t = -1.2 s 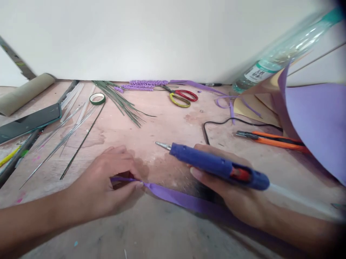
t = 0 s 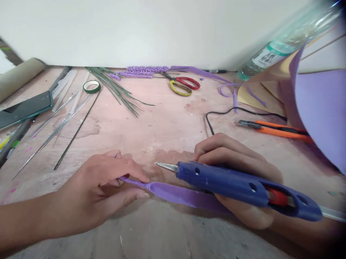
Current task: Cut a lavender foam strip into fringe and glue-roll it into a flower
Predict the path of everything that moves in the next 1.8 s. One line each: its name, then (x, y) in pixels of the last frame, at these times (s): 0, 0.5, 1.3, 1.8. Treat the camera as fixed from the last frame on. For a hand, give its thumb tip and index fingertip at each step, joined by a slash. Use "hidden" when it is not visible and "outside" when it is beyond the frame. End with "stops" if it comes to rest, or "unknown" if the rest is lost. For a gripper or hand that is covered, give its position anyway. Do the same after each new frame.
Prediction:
blue hot glue gun: (243, 189) (254, 192) (236, 193) (235, 192)
lavender foam strip: (184, 196) (187, 196) (175, 193) hidden
left hand: (142, 187)/(152, 186) (153, 187)/(155, 188) (141, 183)/(138, 186) unknown
right hand: (204, 178)/(201, 173) (204, 178)/(203, 175) (204, 188)/(202, 179) (200, 187)/(198, 179)

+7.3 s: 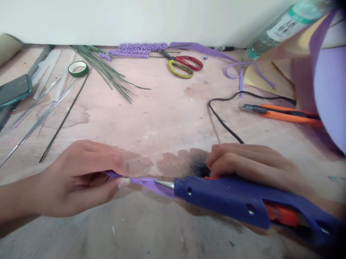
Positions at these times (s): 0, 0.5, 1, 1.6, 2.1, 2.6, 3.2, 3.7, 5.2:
blue hot glue gun: (249, 204) (246, 203) (230, 148) (206, 91) stops
lavender foam strip: hidden (159, 188) (205, 206) (169, 188) (166, 176) (169, 184) (170, 196) (167, 202) (166, 194)
right hand: (234, 207)/(217, 184) (233, 204)/(218, 184) (205, 146)/(206, 144) (153, 212)/(145, 165) (145, 187)/(142, 163) (150, 185)/(148, 177) (154, 189)/(148, 192) (153, 192)/(152, 198) (151, 194)/(148, 194)

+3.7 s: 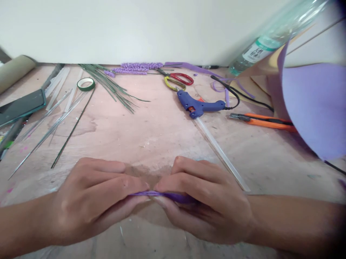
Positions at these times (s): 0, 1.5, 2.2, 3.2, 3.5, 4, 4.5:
lavender foam strip: (170, 196) (168, 191) (158, 185) (210, 191) (165, 186) (178, 188) (195, 192)
right hand: (157, 190)/(157, 195) (156, 192)/(154, 192) (166, 182)/(168, 190) (212, 100)/(210, 106) (146, 188)/(147, 185) (162, 152)/(177, 166) (148, 146)/(147, 148)

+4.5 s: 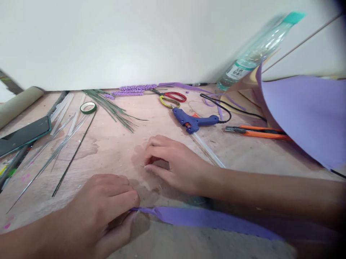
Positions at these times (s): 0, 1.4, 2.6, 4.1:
blue hot glue gun: (192, 121) (194, 123) (218, 163) (208, 202)
lavender foam strip: (200, 218) (204, 216) (184, 212) (159, 207)
left hand: (132, 205)/(130, 222) (142, 203)/(142, 210) (146, 209)/(152, 209) (134, 196)/(128, 207)
right hand: (149, 166)/(147, 168) (184, 125)/(177, 127) (184, 162)/(185, 156) (190, 201)/(193, 192)

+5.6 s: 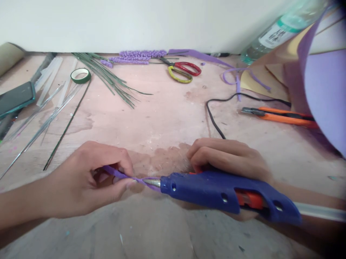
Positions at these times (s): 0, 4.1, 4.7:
blue hot glue gun: (227, 194) (232, 193) (211, 95)
lavender foam strip: (152, 186) hidden (235, 215)
right hand: (217, 197)/(202, 178) (214, 194)/(214, 180) (231, 83)/(214, 83)

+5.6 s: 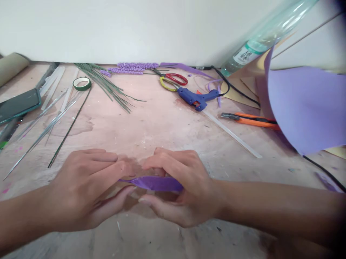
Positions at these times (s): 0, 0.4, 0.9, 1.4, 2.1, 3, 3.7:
lavender foam strip: (162, 184) (185, 189) (148, 189) (159, 190) (158, 188) (159, 188) (156, 188)
left hand: (131, 185)/(134, 182) (128, 181)/(128, 189) (129, 185)/(133, 187) (131, 184)/(135, 184) (126, 181)/(132, 182) (127, 181)/(134, 184) (135, 182)/(132, 189)
right hand: (143, 196)/(145, 174) (185, 116)/(201, 141) (149, 178)/(140, 149) (140, 214)/(143, 175) (165, 181)/(186, 200) (136, 201)/(138, 177) (143, 195)/(141, 188)

